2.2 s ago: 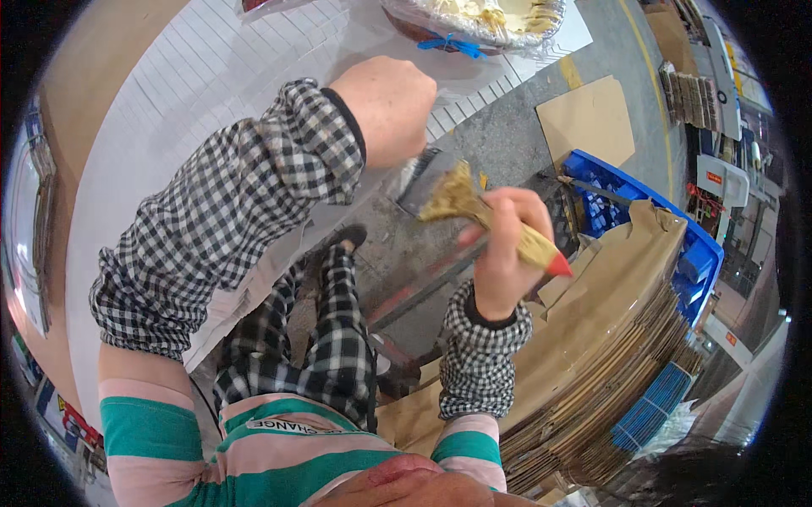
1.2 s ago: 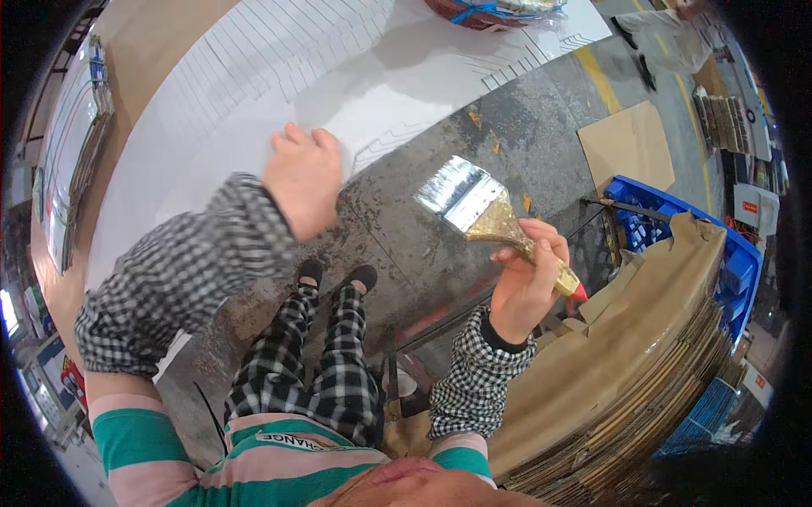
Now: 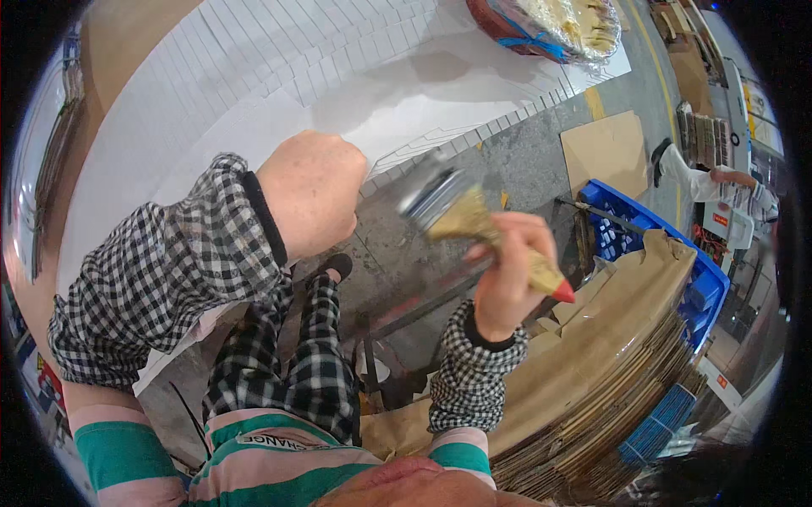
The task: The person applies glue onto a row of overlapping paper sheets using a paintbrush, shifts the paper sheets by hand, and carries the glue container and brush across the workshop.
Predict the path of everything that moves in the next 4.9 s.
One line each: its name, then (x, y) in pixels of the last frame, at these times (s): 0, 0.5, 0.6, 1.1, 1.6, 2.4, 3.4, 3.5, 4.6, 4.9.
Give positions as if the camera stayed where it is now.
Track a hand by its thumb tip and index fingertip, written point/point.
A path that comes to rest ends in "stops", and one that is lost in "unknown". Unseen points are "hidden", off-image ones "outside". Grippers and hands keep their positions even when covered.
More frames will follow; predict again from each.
paintbrush with red-tipped yellow handle: (472, 221) (504, 199) (474, 225) (485, 204) (418, 261) (378, 288) (424, 400) (424, 401) (401, 341) (395, 295)
row of overlapping white paper sheets: (279, 114) (278, 108) (278, 106) (275, 107) (266, 110) (282, 99) (286, 140) (286, 140) (234, 202) (220, 214)
left hand: (324, 190)/(324, 182) (324, 186)/(327, 168) (322, 188)/(326, 170) (323, 184)/(325, 174) (329, 186)/(329, 182) (342, 179)/(341, 175) (271, 260)/(240, 209) (271, 258)/(241, 205) (252, 269)/(246, 248) (250, 277)/(248, 270)
right hand: (518, 240)/(510, 236) (542, 216)/(529, 216) (541, 217)/(526, 217) (527, 216)/(516, 217) (470, 248)/(462, 250) (419, 288)/(413, 292) (454, 402)/(443, 401) (453, 403)/(442, 403) (443, 361)/(432, 356) (426, 309)/(416, 306)

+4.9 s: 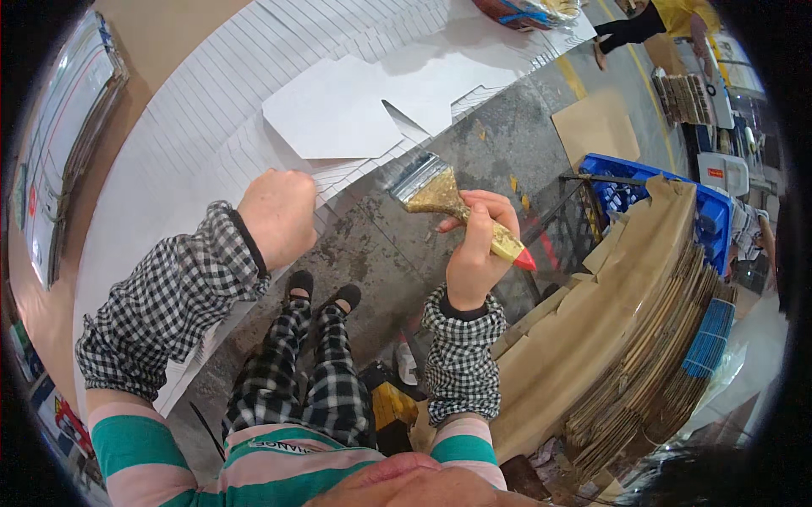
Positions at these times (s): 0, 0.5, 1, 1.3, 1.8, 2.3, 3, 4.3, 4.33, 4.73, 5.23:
paintbrush with red-tipped yellow handle: (447, 200) (445, 204) (401, 224) (383, 238) (412, 209) (375, 249) (395, 313) (323, 284) (313, 295) (299, 324) (277, 333)
row of overlapping white paper sheets: (266, 139) (264, 142) (260, 141) (250, 144) (247, 144) (247, 139) (232, 148) (186, 221) stops
left hand: (290, 218)/(288, 212) (292, 220)/(291, 216) (296, 213)/(294, 203) (299, 217)/(297, 212) (300, 212)/(299, 208) (302, 211)/(300, 209) (320, 234)/(293, 197) (228, 279)/(221, 265) (228, 279)/(221, 266) (233, 282)/(231, 279) (236, 284)/(232, 281)
right hand: (480, 208)/(469, 209) (466, 201)/(459, 203) (440, 214)/(435, 213) (428, 220)/(416, 223) (443, 221)/(437, 219) (397, 258)/(390, 261) (427, 328)/(421, 328) (350, 293)/(348, 288) (340, 298)/(337, 293) (334, 322)/(328, 315) (301, 341)/(302, 339)

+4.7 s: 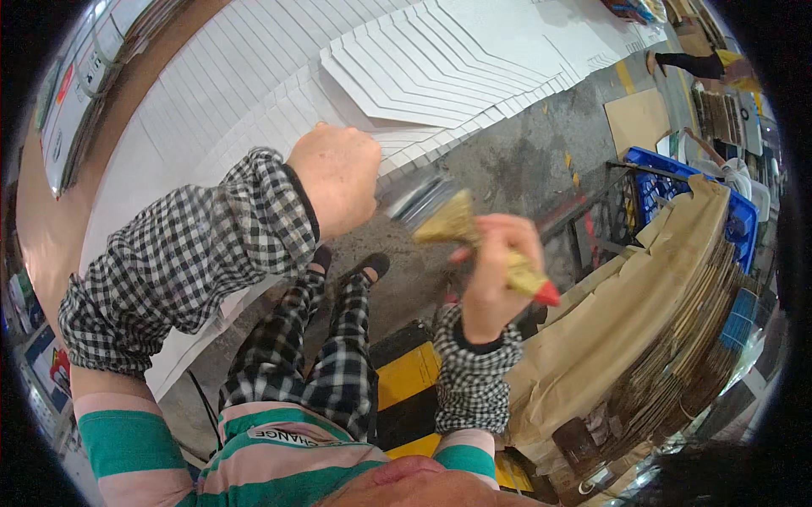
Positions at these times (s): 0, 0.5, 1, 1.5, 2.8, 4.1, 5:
paintbrush with red-tipped yellow handle: (457, 223) (413, 239) (459, 211) (409, 237) (398, 271) (306, 320) (340, 370)
row of overlapping white paper sheets: (304, 95) (302, 96) (306, 94) (304, 102) (233, 184) (210, 194) (187, 261)
left hand: (346, 181)/(341, 178) (354, 181)/(346, 178) (356, 186)/(352, 181) (356, 179)/(349, 177) (260, 250)/(252, 220) (269, 252)/(263, 246) (248, 304)/(207, 274)
right hand: (508, 219)/(498, 213) (447, 248)/(447, 247) (491, 224)/(486, 223) (432, 256)/(430, 254) (427, 290)/(423, 284) (332, 326)/(330, 323) (364, 385)/(360, 380)

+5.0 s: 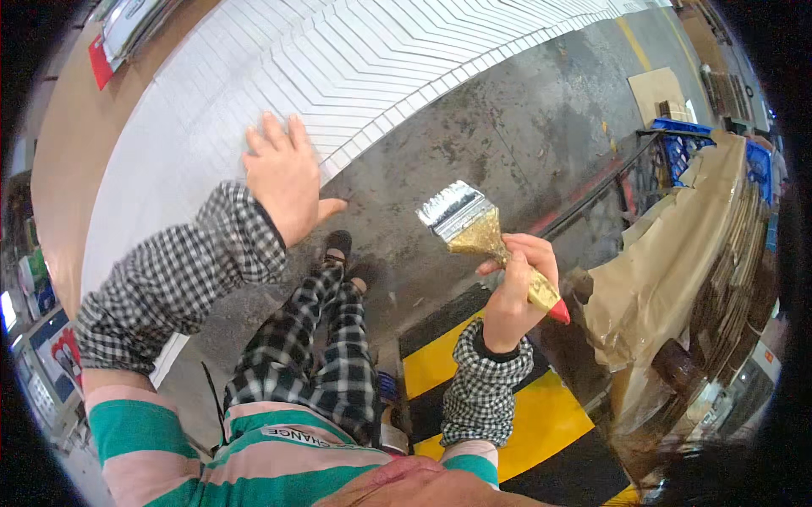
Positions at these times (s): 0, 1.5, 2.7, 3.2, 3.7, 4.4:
paintbrush with red-tipped yellow handle: (483, 236) (356, 218) (344, 228) (367, 321) (332, 285) (297, 265)
row of overlapping white paper sheets: (273, 101) (256, 84) (252, 82) (233, 164) (203, 170) (188, 178)
left hand: (339, 175)/(296, 120) (298, 155)/(295, 144) (311, 153)/(304, 145) (253, 254)/(207, 205) (222, 241)/(220, 220) (227, 243)/(226, 237)
right hand: (518, 250)/(510, 247) (385, 217)/(388, 211) (369, 253)/(369, 248) (391, 334)/(389, 332) (367, 302)/(363, 296) (315, 286)/(316, 279)

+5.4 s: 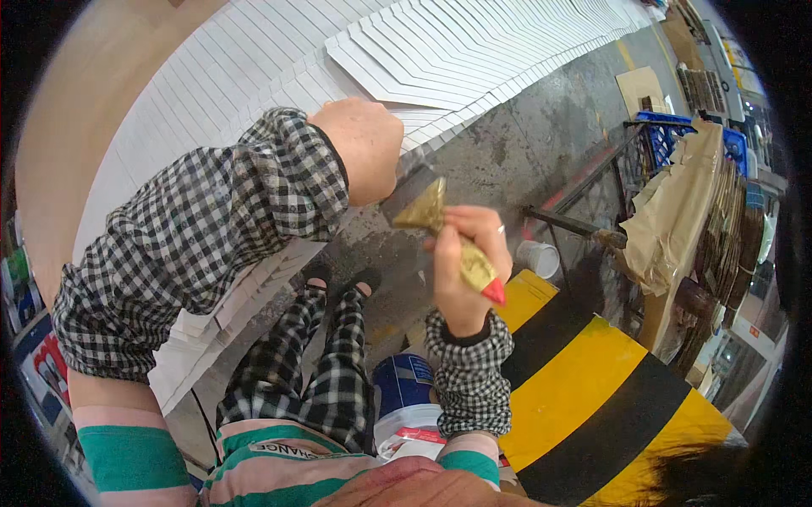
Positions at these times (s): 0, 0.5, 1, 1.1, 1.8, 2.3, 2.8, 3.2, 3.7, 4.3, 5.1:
paintbrush with red-tipped yellow handle: (430, 212) (430, 219) (470, 290) (452, 296) (400, 254) (372, 280) (357, 283) (352, 279) (342, 298) (320, 313) (361, 358)
row of overlapping white paper sheets: (320, 76) (319, 76) (278, 153) (278, 153) (240, 160) (235, 159) (233, 153) (237, 149) (244, 143) (246, 138) (198, 225)
right hand: (460, 230)/(459, 225) (453, 241)/(457, 237) (498, 308)/(493, 302) (487, 310)/(482, 305) (423, 262)/(425, 258) (399, 286)/(400, 281) (385, 285)/(387, 280) (374, 299)/(376, 297) (351, 320)/(356, 317) (351, 326)/(354, 320) (397, 374)/(391, 369)

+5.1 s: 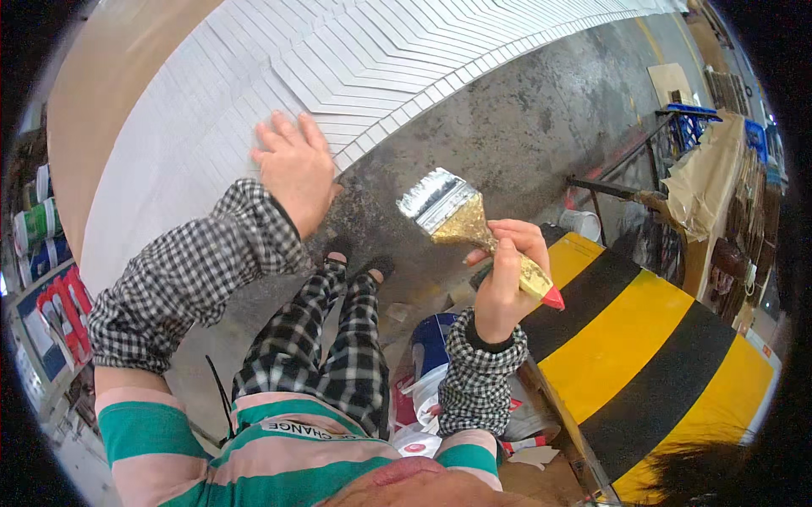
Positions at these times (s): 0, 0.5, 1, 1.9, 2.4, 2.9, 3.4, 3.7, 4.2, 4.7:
paintbrush with red-tipped yellow handle: (469, 224) (441, 166) (402, 197) (365, 226) (350, 251) (616, 196) (754, 149) hidden hidden hidden
row of overlapping white paper sheets: (298, 89) (294, 82) (297, 86) (301, 94) (299, 102) outside stops
left hand: (328, 186)/(294, 108) (296, 158)/(291, 158) (304, 165)/(298, 151) (306, 171)/(303, 162) (300, 172)/(298, 138) (300, 158)/(296, 107) outside outside unknown
right hand: (509, 241)/(501, 237) (469, 188)/(465, 184) (422, 207)/(417, 206) (396, 232)/(394, 229) (388, 247)/(385, 242) (655, 203)/(648, 201) (762, 163)/(758, 162) unknown

